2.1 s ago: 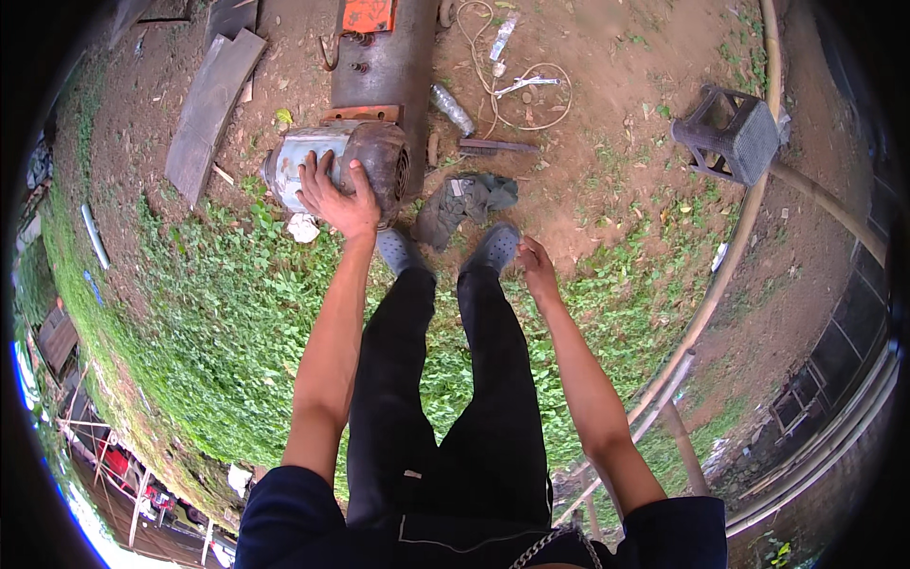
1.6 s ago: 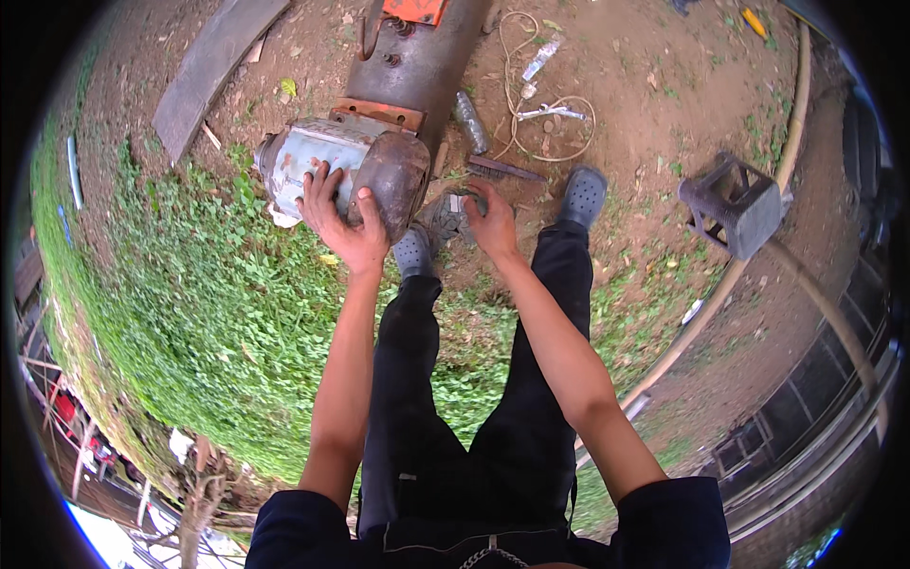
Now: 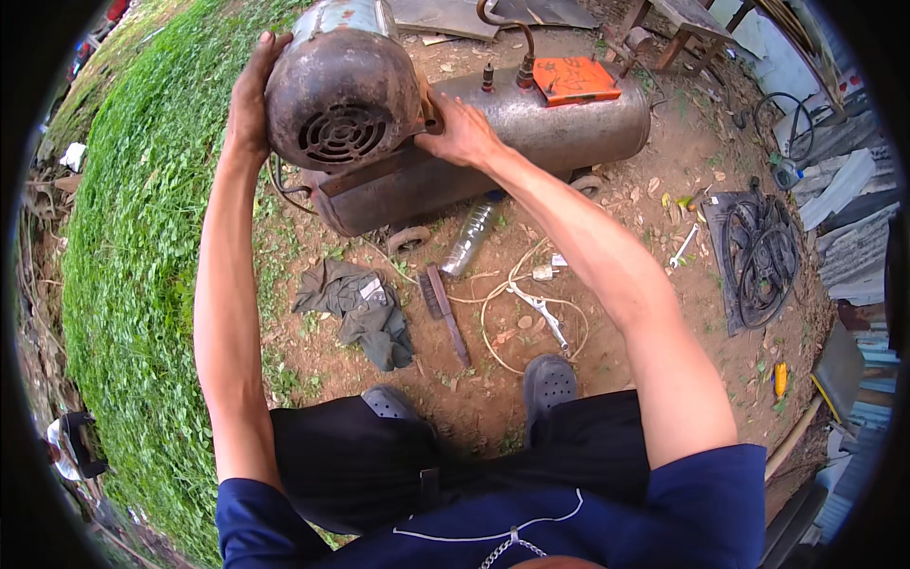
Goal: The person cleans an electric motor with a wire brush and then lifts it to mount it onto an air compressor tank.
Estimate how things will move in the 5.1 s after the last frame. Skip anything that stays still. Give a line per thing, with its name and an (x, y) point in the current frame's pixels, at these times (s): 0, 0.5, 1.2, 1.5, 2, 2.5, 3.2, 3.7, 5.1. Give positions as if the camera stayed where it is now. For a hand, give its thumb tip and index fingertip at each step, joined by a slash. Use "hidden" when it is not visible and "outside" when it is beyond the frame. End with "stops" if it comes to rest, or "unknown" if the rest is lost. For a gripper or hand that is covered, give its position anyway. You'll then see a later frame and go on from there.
rusty blue-grey electric motor: (343, 83) (339, 90) (348, 107) (378, 102) (389, 93) (375, 124) (326, 100) (363, 115) (361, 85)
left hand: (262, 38)/(291, 40) (266, 40)/(282, 43) (277, 35)/(319, 36) (286, 46)/(285, 42) (268, 80)/(269, 79) (262, 110)/(271, 110) (272, 129)/(286, 116) (298, 101)/(320, 92) (286, 123)/(306, 112)
right hand: (421, 138)/(431, 92) (418, 139)/(433, 104) (405, 137)/(436, 101) (445, 119)/(448, 93) (438, 47)/(412, 45) (461, 37)/(439, 34) (419, 43)/(397, 40) (420, 4)/(391, 19) (432, 28)/(425, 45)

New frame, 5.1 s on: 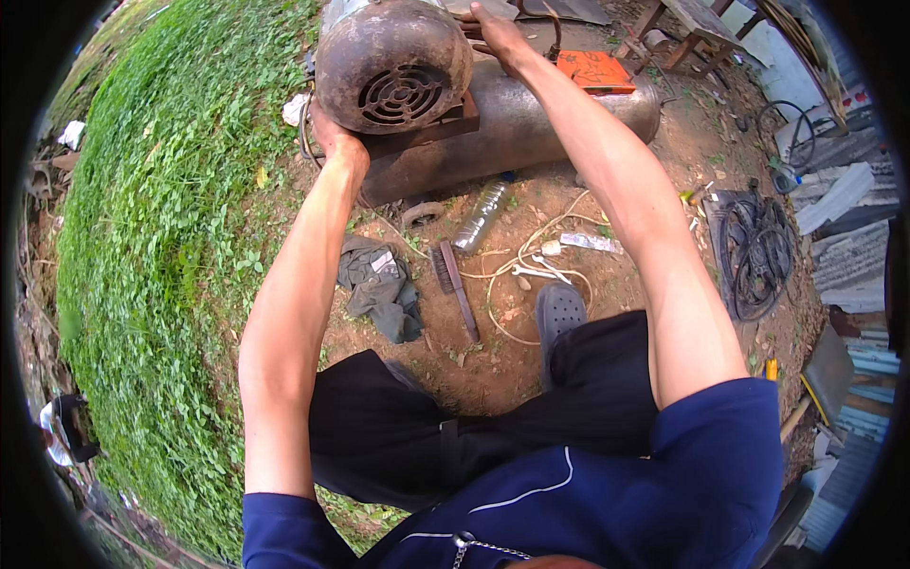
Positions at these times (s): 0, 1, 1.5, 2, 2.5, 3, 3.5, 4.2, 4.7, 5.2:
rusty blue-grey electric motor: (391, 60) (342, 76) (342, 80) (345, 81) (342, 74) (368, 83) (429, 39) (451, 40) stops
left hand: (315, 91)/(334, 82) (458, 113)/(439, 135) (446, 105)/(444, 133) (444, 106)/(442, 121) (454, 118)/(449, 138) (210, 50)/(226, 49) (270, 22)/(291, 28) (303, 27)/(331, 23) (303, 29)/(315, 15) (314, 49)/(322, 43)
right hand: (465, 12)/(454, 27) (406, 26)/(397, 50) (403, 34)/(411, 54) (399, 38)/(416, 57) (410, 34)/(407, 53) (433, 27)/(424, 35) outside/(465, 13) outside/(481, 7) outside/(483, 12) outside/(482, 9)

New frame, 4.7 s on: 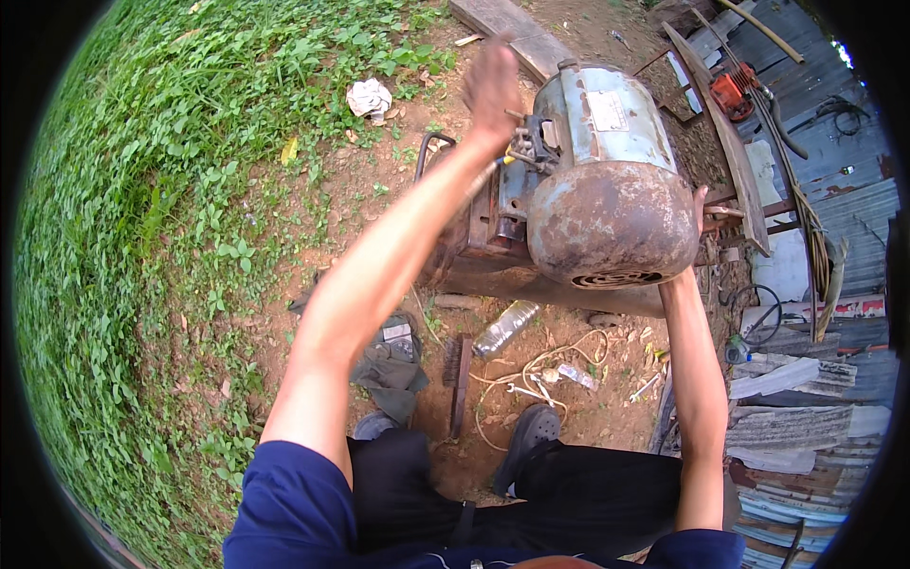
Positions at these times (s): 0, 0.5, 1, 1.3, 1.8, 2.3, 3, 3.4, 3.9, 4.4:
left hand: (507, 46)/(508, 31) (482, 68)/(482, 63) (466, 71)/(469, 69) (457, 71)/(459, 69) (476, 85)/(471, 82) (513, 66)/(526, 80) (528, 88)/(530, 108) (529, 109)/(516, 95) (537, 120)/(526, 103) (534, 97)/(530, 120)
right hand: (704, 185)/(651, 165) (711, 184)/(656, 165) (712, 185)/(659, 164) (725, 198)/(673, 168) (700, 196)/(653, 171) (730, 205)/(690, 178) (605, 59)/(605, 64) (550, 67)/(577, 65) (581, 51)/(593, 52) (628, 222)/(640, 149)

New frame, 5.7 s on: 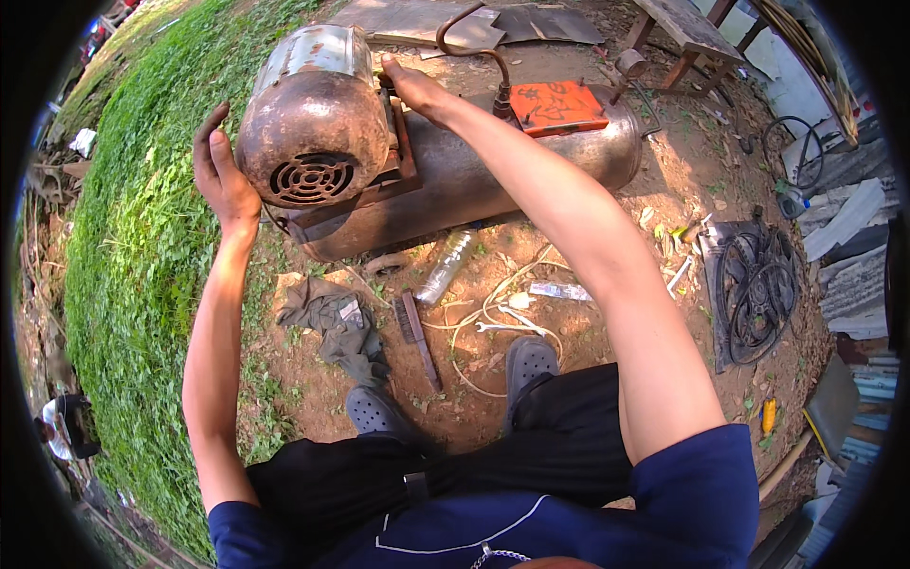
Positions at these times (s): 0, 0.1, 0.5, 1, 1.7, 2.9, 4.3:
rusty blue-grey electric motor: (316, 117) (303, 121) (306, 123) (303, 127) (299, 132) (292, 139) (306, 151)
left hand: (213, 130)/(222, 107) (204, 141)/(211, 121) (264, 149)/(227, 143) (266, 182)/(221, 189) (392, 167)/(387, 178) (411, 172)/(382, 194) (402, 155)/(367, 165)
right hand: (377, 56)/(377, 73) (373, 61)/(369, 82) (380, 67)/(363, 97) (387, 62)/(362, 102) (381, 62)/(366, 99) (373, 60)/(362, 98) (396, 66)/(371, 108)

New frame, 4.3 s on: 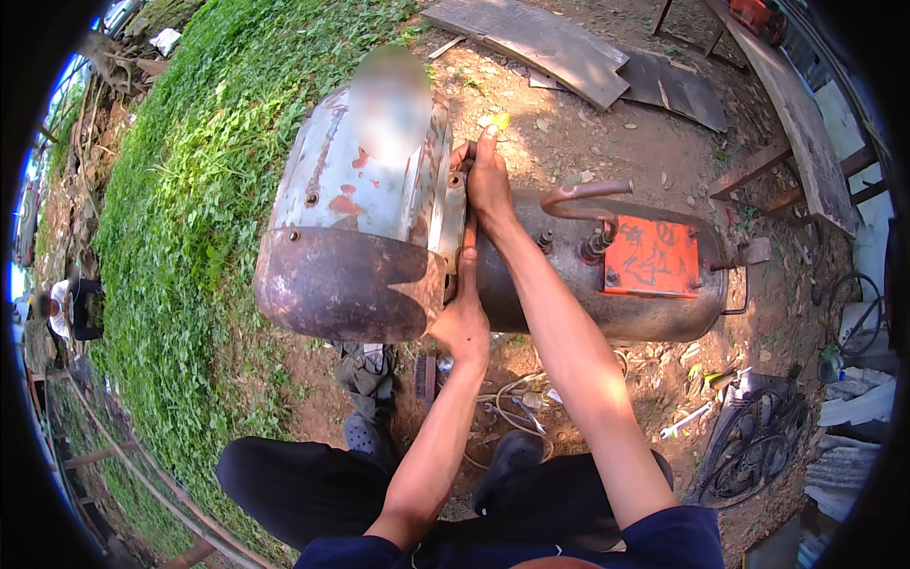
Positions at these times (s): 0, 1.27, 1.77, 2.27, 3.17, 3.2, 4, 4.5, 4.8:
rusty blue-grey electric motor: (358, 211) (356, 232) (363, 205) (375, 233) (367, 206) (371, 204) (373, 193) (358, 198) (359, 209)
left hand: (463, 256)/(422, 250) (478, 290)/(454, 278) (242, 296)/(253, 279) (259, 221)/(299, 206) (258, 200)/(306, 191) (259, 201)/(306, 194) (276, 120)/(299, 106) (327, 98)/(367, 119) (317, 112)/(353, 130)
right hand: (492, 126)/(449, 166) (491, 126)/(453, 168) (479, 121)/(456, 138) (484, 178)/(491, 185) (479, 186)/(492, 174) (475, 188)/(489, 173) (418, 100)/(467, 81) (409, 89)/(464, 76) (408, 104)/(469, 80)

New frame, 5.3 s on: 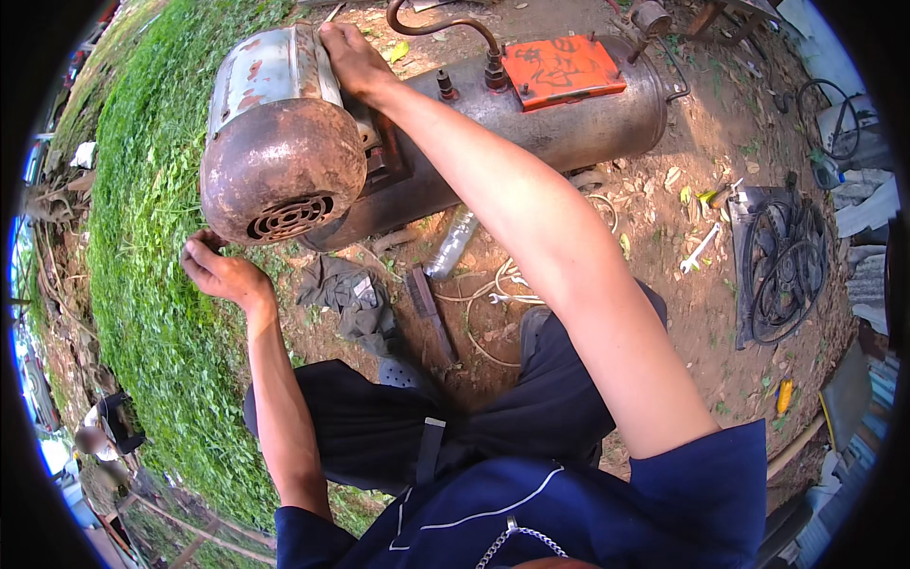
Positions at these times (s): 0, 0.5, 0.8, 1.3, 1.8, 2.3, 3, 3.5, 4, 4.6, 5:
rusty blue-grey electric motor: (280, 137) (284, 133) (280, 136) (272, 142) (278, 138) (285, 131) (284, 132) (287, 137) (308, 180) (308, 202) (301, 198)
left hand: (184, 246)/(207, 226) (296, 211)/(284, 200) (301, 208)/(281, 198) (291, 213)/(271, 202) (290, 213)/(274, 198) (292, 201)/(273, 188) (291, 203)/(281, 196) (295, 218)/(290, 213) (313, 237)/(309, 235) (321, 247)/(316, 248) (324, 248)/(317, 251)
right hand: (324, 31)/(334, 27) (349, 56)/(350, 60) (346, 58)/(339, 80) (340, 60)/(336, 85) (369, 131)/(375, 100) (382, 164)/(381, 100) (387, 167)/(384, 101) (384, 69)/(381, 61) (376, 51)/(362, 71) (365, 49)/(357, 91) (358, 53)/(358, 92)

